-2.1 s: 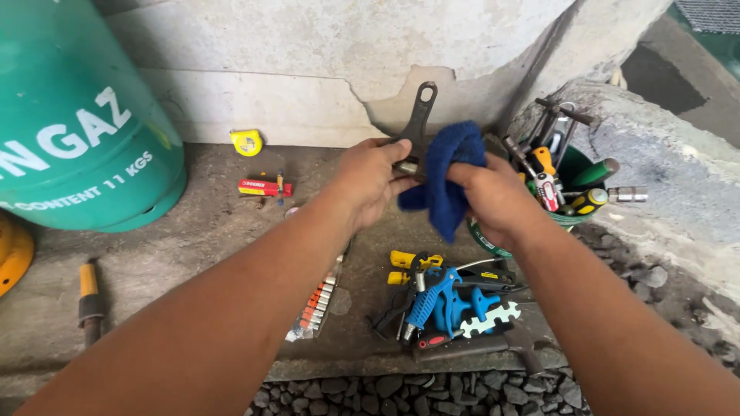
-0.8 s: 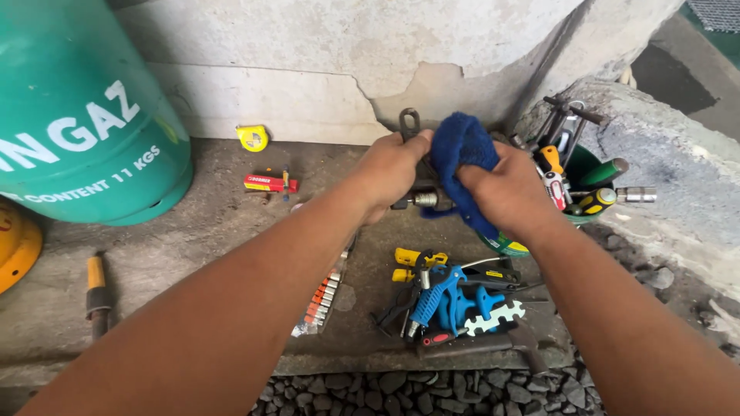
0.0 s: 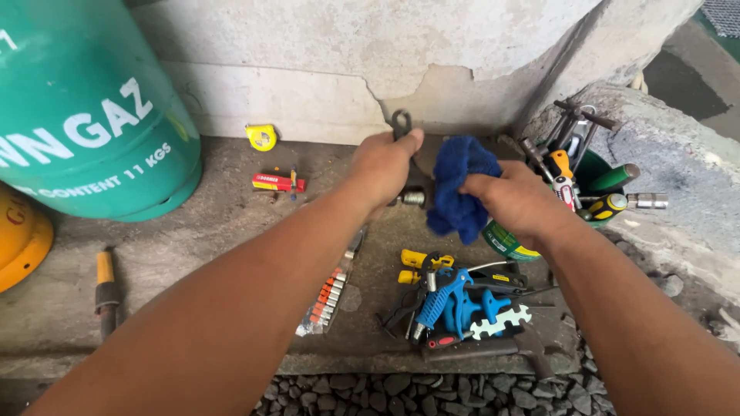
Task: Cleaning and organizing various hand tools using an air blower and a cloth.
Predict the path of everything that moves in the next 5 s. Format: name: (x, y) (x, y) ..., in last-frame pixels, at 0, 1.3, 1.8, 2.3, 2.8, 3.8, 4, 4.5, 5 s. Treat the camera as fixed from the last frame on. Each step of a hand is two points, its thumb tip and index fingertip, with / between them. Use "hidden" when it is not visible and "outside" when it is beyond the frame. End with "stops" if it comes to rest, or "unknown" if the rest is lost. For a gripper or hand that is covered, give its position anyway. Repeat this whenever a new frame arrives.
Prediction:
blue cloth: (459, 185) (449, 185) (500, 192) (463, 222) (471, 187) (461, 192) (482, 169) (463, 197) (449, 209)
black metal chain breaker with T-handle screw: (414, 176) (400, 158) (389, 147) (382, 152) (415, 168) (418, 205) (432, 207) (398, 170) (379, 162)
left hand: (416, 132)/(414, 155) (398, 115)/(406, 135) (380, 102)/(389, 121) (367, 110)/(374, 127) (409, 124)/(413, 147) (436, 156)/(427, 172) (451, 158)/(434, 173) (391, 123)/(397, 146) (358, 120)/(368, 135)
right hand: (464, 185)/(454, 189) (462, 180)/(445, 188) (503, 185)/(475, 195) (476, 210)/(462, 224) (470, 184)/(455, 191) (452, 195)/(446, 193) (478, 169)/(468, 170) (467, 187)/(448, 183) (445, 198)/(435, 203)

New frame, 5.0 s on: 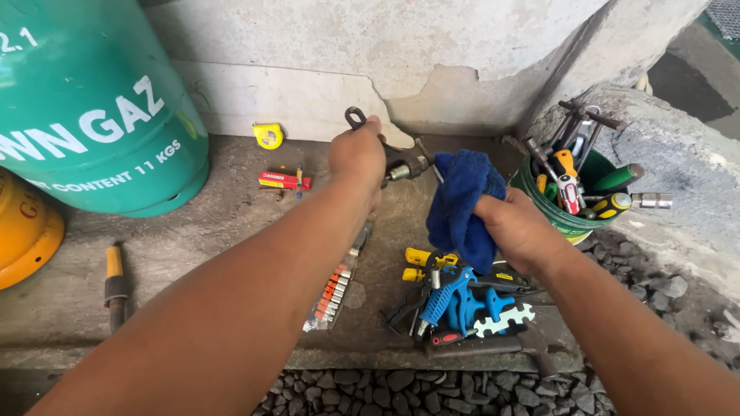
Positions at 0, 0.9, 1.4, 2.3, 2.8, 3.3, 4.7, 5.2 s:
blue cloth: (462, 206) (535, 150) (528, 149) (523, 159) (500, 186) (467, 257) (350, 262) (338, 242)
black metal chain breaker with T-handle screw: (393, 159) (482, 163) (472, 160) (482, 168) (467, 195) (449, 281) (493, 313) (493, 313)
left hand: (374, 117)/(382, 133) (470, 155)/(475, 153) (470, 177)/(474, 182) (493, 205)/(474, 188) (487, 226)/(468, 210) (471, 306)/(446, 298) (279, 244)/(278, 240) (282, 191)/(274, 193)
right hand: (460, 195)/(449, 200) (526, 152)/(513, 159) (517, 156)/(502, 155) (522, 163)/(514, 174) (502, 188)/(509, 193) (478, 266)/(496, 260) (348, 263)/(352, 264) (338, 242)/(341, 242)

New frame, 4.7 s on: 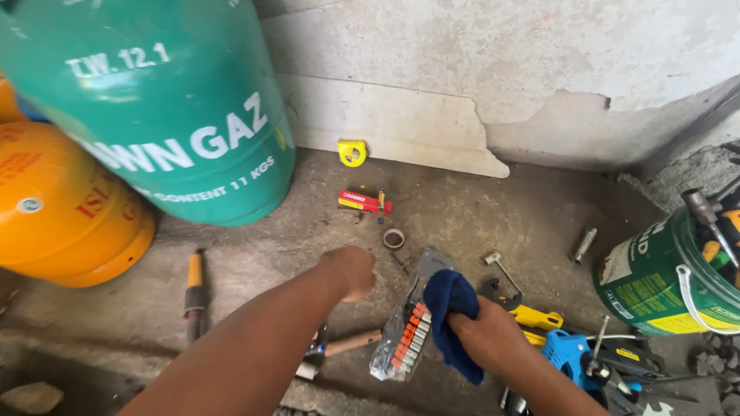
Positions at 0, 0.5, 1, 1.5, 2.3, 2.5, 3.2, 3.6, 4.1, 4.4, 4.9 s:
blue cloth: (451, 314) (435, 286) (437, 281) (487, 256) (658, 217) (626, 230) (651, 210) (681, 214) (657, 222) (707, 197) (625, 214)
small rusty T-shaped key tool: (358, 217) (358, 217) (359, 215) (409, 218) (595, 227) (598, 226) (612, 225) (621, 225) (609, 238) (601, 247) (588, 248)
left hand: (369, 280)/(366, 273) (368, 216)/(359, 216) (364, 223)/(354, 225) (465, 275)/(461, 268) (597, 257)/(587, 263) (601, 262)/(602, 266) (600, 222)/(605, 226) (607, 237)/(608, 226) (628, 267)/(615, 265) (595, 260)/(585, 256) (579, 250)/(581, 251)
right hand: (450, 316)/(451, 315) (437, 288)/(437, 286) (441, 284)/(440, 280) (486, 267)/(477, 269) (665, 227)/(627, 233) (630, 246)/(605, 243) (655, 241)/(629, 206) (693, 215)/(657, 212) (646, 227)/(622, 238) (702, 212)/(679, 210) (629, 217)/(595, 228)

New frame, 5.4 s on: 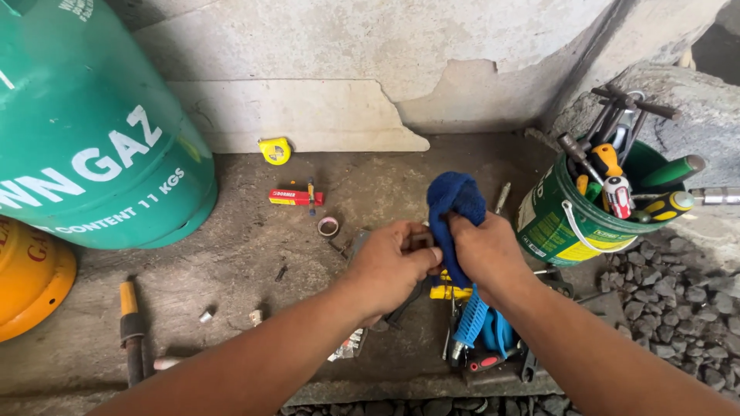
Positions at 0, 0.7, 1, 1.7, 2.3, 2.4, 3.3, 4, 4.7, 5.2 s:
blue cloth: (453, 214) (435, 221) (404, 226) (425, 216) (437, 197) (433, 218) (463, 226) (464, 241) (462, 259) (348, 225)
small rusty T-shaped key tool: hidden hidden hidden hidden hidden (403, 223) (423, 228) (429, 237) hidden hidden
left hand: (438, 254)/(438, 240) (420, 250)/(425, 237) (400, 245)/(408, 239) (417, 244)/(420, 237) (424, 213)/(430, 214) (392, 206)/(399, 202) (408, 222)/(410, 218) (441, 243)/(434, 237) (386, 265)/(382, 272) (292, 211)/(289, 221)
right hand: (451, 215)/(439, 223) (440, 212)/(425, 222) (413, 241)/(406, 220) (433, 233)/(423, 227) (447, 213)/(435, 200) (443, 229)/(428, 220) (466, 237)/(454, 230) (462, 252)/(448, 241) (485, 278)/(490, 264) (361, 232)/(365, 220)

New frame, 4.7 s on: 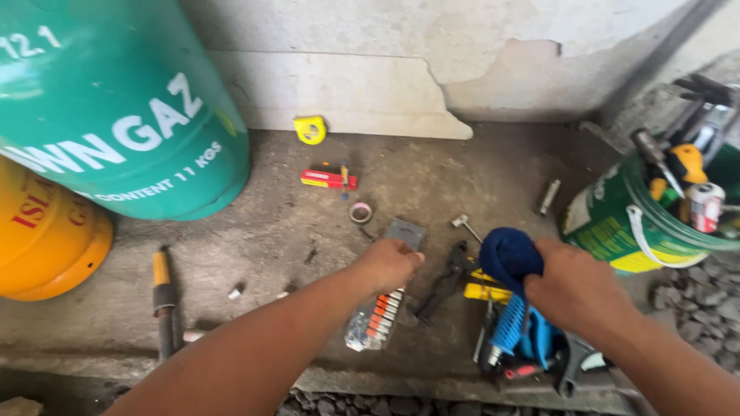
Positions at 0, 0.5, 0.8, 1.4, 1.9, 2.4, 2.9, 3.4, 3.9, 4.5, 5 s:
blue cloth: (509, 257) (387, 210) (353, 167) (337, 159) (333, 143) (337, 145) (342, 132) (353, 125) (364, 121) (377, 133) (325, 170)
yellow tape measure: (309, 129) (309, 129) (309, 129) (309, 129) (306, 129) (315, 134) (323, 144) (333, 152) (346, 162) (363, 173) (330, 186)
left hand: (422, 255)/(417, 262) (326, 192)/(322, 202) (318, 174)/(310, 180) (305, 134)/(295, 131) (305, 124)/(282, 120) (314, 136)/(297, 129) (320, 144)/(334, 155) (338, 156)/(333, 145) (354, 143)/(370, 151) (352, 156)/(371, 162) (317, 189)/(339, 208)
right hand: (535, 279)/(539, 264) (401, 219)/(404, 207) (355, 173)/(358, 175) (336, 163)/(335, 162) (332, 147)/(332, 146) (335, 148)/(334, 146) (338, 134)/(355, 131) (349, 126)/(360, 119) (365, 126)/(385, 111) (376, 135)/(395, 122) (321, 178)/(323, 154)

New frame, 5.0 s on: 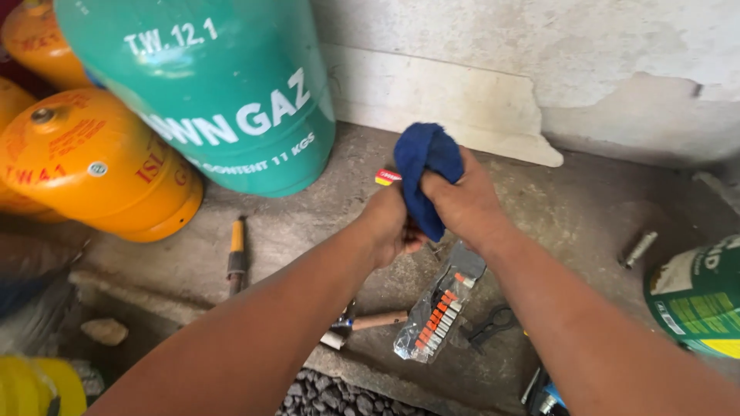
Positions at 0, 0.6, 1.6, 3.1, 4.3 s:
blue cloth: (425, 168) (401, 177) (515, 162) (511, 174) (533, 168)
yellow tape measure: (423, 184) (379, 195) hidden (498, 233) (499, 214)
left hand: (409, 184)/(429, 207) (362, 175)/(414, 193) (482, 161)/(522, 184) (508, 214)/(499, 198) (515, 223)/(507, 213)
right hand: (422, 176)/(425, 151) (388, 171)/(387, 162) (526, 175)/(536, 138) (496, 193)/(503, 164) (519, 178)/(516, 172)

